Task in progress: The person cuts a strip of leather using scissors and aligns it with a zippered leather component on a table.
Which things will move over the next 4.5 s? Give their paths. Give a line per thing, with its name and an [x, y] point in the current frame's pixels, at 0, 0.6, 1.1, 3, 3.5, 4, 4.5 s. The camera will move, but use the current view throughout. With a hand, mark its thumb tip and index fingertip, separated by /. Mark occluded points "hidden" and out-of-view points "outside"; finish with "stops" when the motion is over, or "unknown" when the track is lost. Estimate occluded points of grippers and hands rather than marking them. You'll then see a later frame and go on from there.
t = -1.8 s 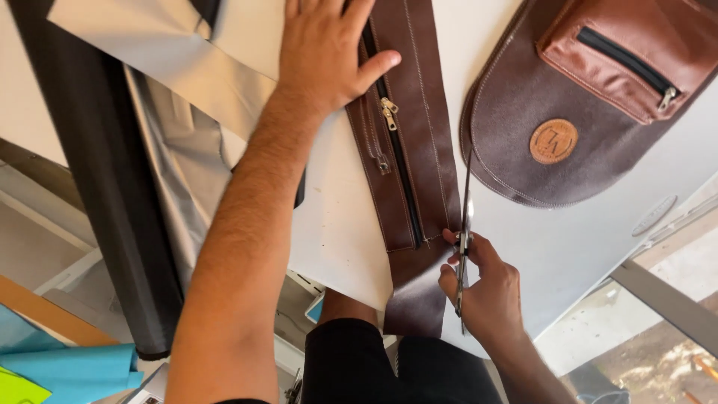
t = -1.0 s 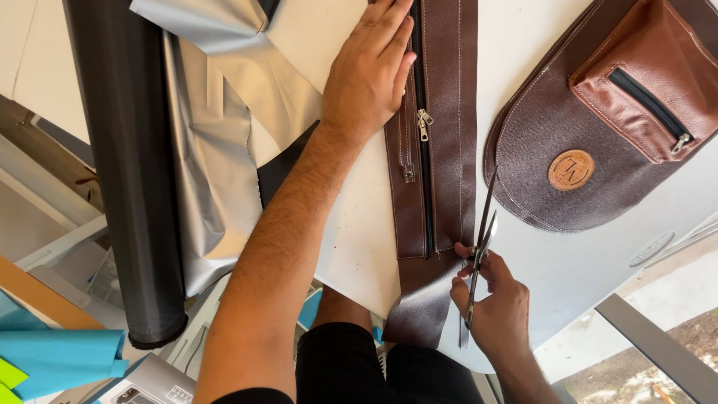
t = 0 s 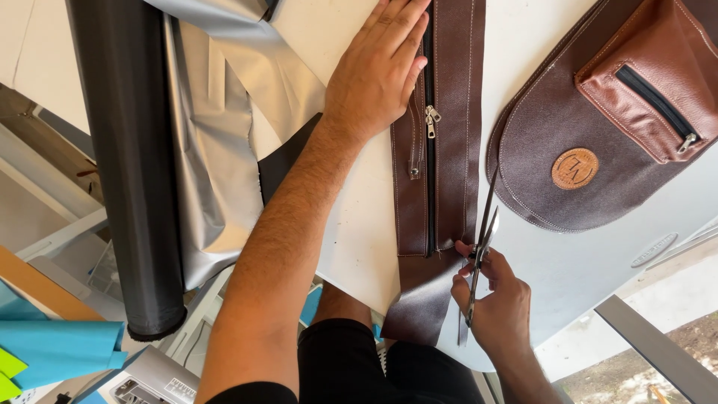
metal scissors: [479, 254] [476, 257] [470, 259] [459, 268] [457, 268] [486, 325] [477, 325]
zippered brown leather panel with handle: [434, 123] [432, 125] [430, 126] [431, 183] stops
left hand: [427, 56]/[428, 11] [417, 48]/[424, 9] [407, 43]/[423, 7] unknown
right hand: [463, 281]/[463, 247] [460, 283]/[462, 245] [457, 286]/[463, 246] [454, 291]/[474, 244] [450, 287]/[472, 247] [482, 357]/[479, 345] [474, 351]/[471, 340]

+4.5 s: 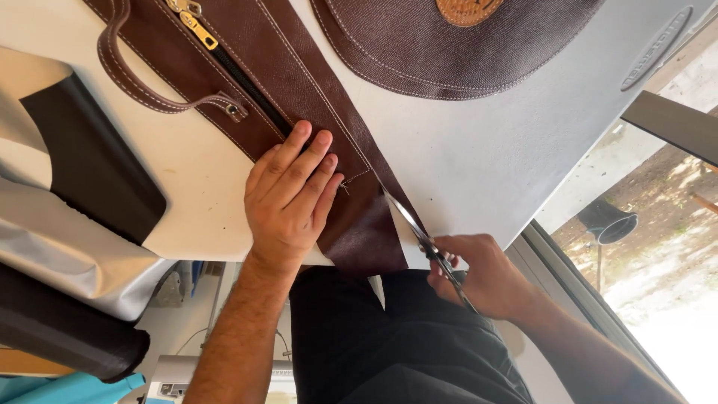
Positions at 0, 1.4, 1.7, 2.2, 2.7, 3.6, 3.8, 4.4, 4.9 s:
metal scissors: [430, 248] [393, 204] [392, 207] [396, 205] [401, 203] [399, 191] [396, 184] [395, 182] [391, 176]
left hand: [343, 175]/[338, 160] [312, 175]/[321, 158] [311, 175]/[321, 159] [307, 175]/[319, 155] [304, 172]/[317, 152] [298, 181]/[304, 152] [292, 172]/[301, 153] [286, 156]/[296, 147] [292, 158]/[296, 148]
right hand: [429, 282]/[428, 266] [384, 236]/[382, 225] [388, 242]/[379, 228] [392, 237]/[387, 226] [396, 236]/[394, 227] [392, 227]/[392, 221] [389, 222]/[388, 212] [393, 219]/[391, 214] [386, 213]/[384, 204]

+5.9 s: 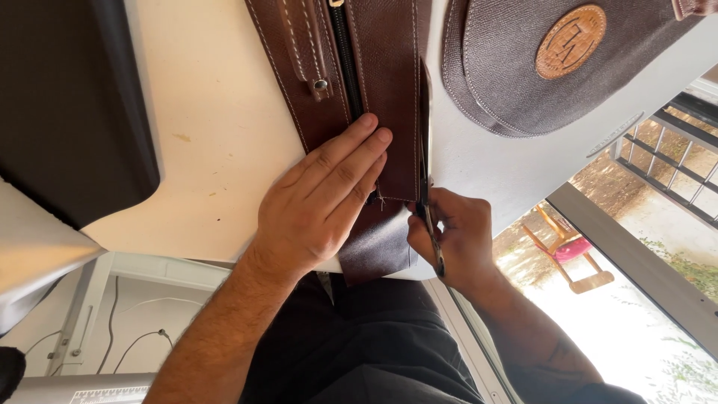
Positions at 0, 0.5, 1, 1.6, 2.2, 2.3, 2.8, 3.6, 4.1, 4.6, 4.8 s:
metal scissors: [424, 183] [428, 185] [426, 167] [426, 165] [423, 170] [423, 171] [420, 175] [420, 185] [411, 216] [404, 249] [409, 244]
zippered brown leather panel with handle: [351, 81] [351, 81] [351, 81] [351, 81] [332, 67] [316, 60] outside outside stops
plain brown leather strip: [377, 238] [377, 238] [377, 238] [377, 238] [377, 238] [377, 238] [377, 238] [354, 58] [339, 64] [321, 93] [322, 97]
left hand: [372, 160]/[390, 150] [371, 163]/[390, 155] [370, 167]/[387, 156] [370, 163]/[388, 154] [378, 180]/[378, 145] [382, 187]/[368, 141] [293, 137]/[225, 53] [339, 45]/outside [403, 156]/[387, 64] [384, 208]/[366, 138] [388, 213]/[370, 143]
right hand: [415, 221]/[414, 217] [417, 224]/[412, 218] [412, 211]/[414, 204] [414, 209]/[418, 206] [414, 211]/[414, 205] [413, 213]/[413, 207] [413, 214]/[414, 211] [415, 223]/[418, 221] [410, 254]/[409, 254] [402, 281]/[396, 275] [405, 274]/[401, 271]

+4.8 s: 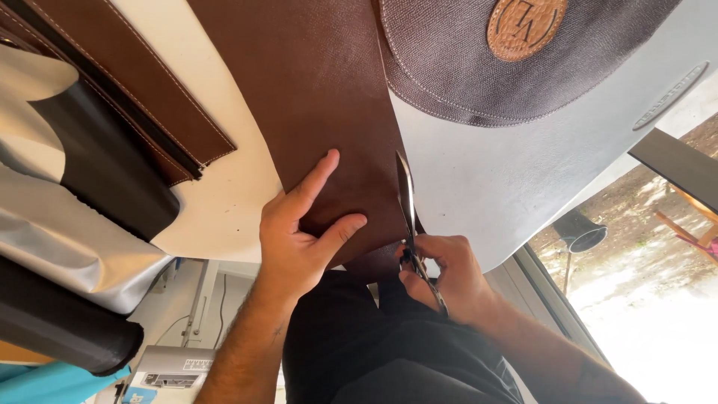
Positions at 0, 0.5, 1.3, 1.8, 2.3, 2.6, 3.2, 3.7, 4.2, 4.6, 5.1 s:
metal scissors: [411, 241] [412, 237] [415, 238] [413, 234] [403, 231] [404, 235] [404, 217] [409, 221] [408, 215] stops
plain brown leather strip: [323, 112] [324, 116] [329, 122] [325, 113] [334, 111] [329, 113] [331, 120] [334, 123] [334, 124] [335, 124] [329, 116]
left hand: [364, 214]/[331, 154] [365, 219]/[334, 159] [364, 220]/[328, 157] [345, 209]/[316, 143] [328, 153]/[293, 73] [346, 168]/[278, 95] [350, 177]/[282, 108] [351, 179]/[284, 109] [351, 178]/[283, 109] [350, 179]/[281, 108] [329, 182]/[268, 96]
right hand: [406, 270]/[403, 267] [404, 267]/[410, 264] [408, 270]/[410, 266] [409, 266]/[416, 269] [400, 264]/[400, 261] [398, 267]/[395, 262] [394, 253]/[409, 253] [399, 255]/[414, 256] [395, 249]/[408, 248] stops

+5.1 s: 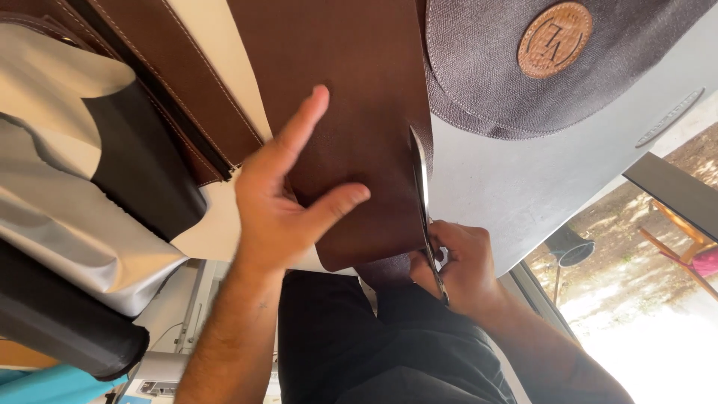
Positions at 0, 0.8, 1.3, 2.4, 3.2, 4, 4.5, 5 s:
metal scissors: [426, 222] [433, 194] [429, 198] [422, 207] [431, 192] [433, 172] [430, 175] [439, 169]
plain brown leather strip: [353, 123] [368, 107] [361, 104] [337, 78] [357, 90] [360, 84] [355, 83] [370, 98]
left hand: [367, 184]/[317, 100] [390, 143]/[332, 35] [385, 148]/[327, 39] [366, 110]/outside [387, 130]/outside [388, 143]/[304, 2] [385, 144]/[298, 7] [392, 160]/[334, 30]
right hand: [417, 254]/[427, 256] [423, 240]/[439, 236] [426, 247]/[442, 244] [414, 234]/[427, 239] [424, 225]/[442, 228] [416, 213]/[413, 196] [418, 217]/[414, 206] [420, 205]/[414, 188]

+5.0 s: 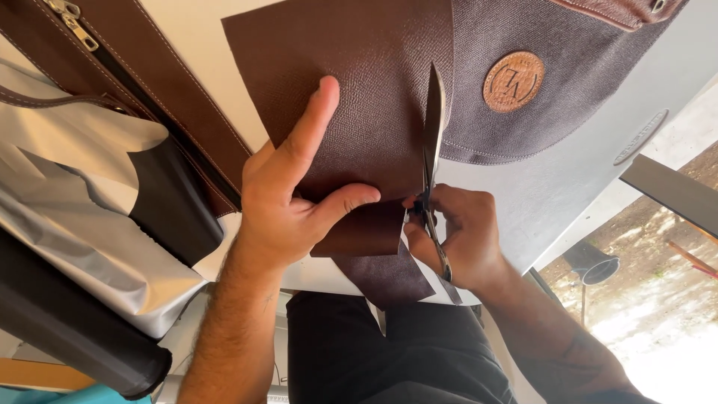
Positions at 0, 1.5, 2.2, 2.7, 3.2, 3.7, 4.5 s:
metal scissors: [427, 193] [420, 201] [421, 207] [429, 200] [428, 197] [432, 183] [437, 159]
plain brown leather strip: [357, 140] [352, 152] [352, 161] [367, 175] [366, 172] [365, 184] [369, 193]
left hand: [381, 189]/[324, 93] [370, 215]/[314, 127] [373, 224]/[321, 143] [379, 236]/[344, 160] [379, 234]/[342, 158] [377, 247]/[350, 171] [377, 257]/[357, 186]
right hand: [413, 226]/[406, 211] [409, 238]/[427, 241] [412, 245]/[411, 239] [411, 237]/[436, 242] [416, 238]/[431, 242] [415, 226]/[441, 234] [397, 224]/[438, 232]

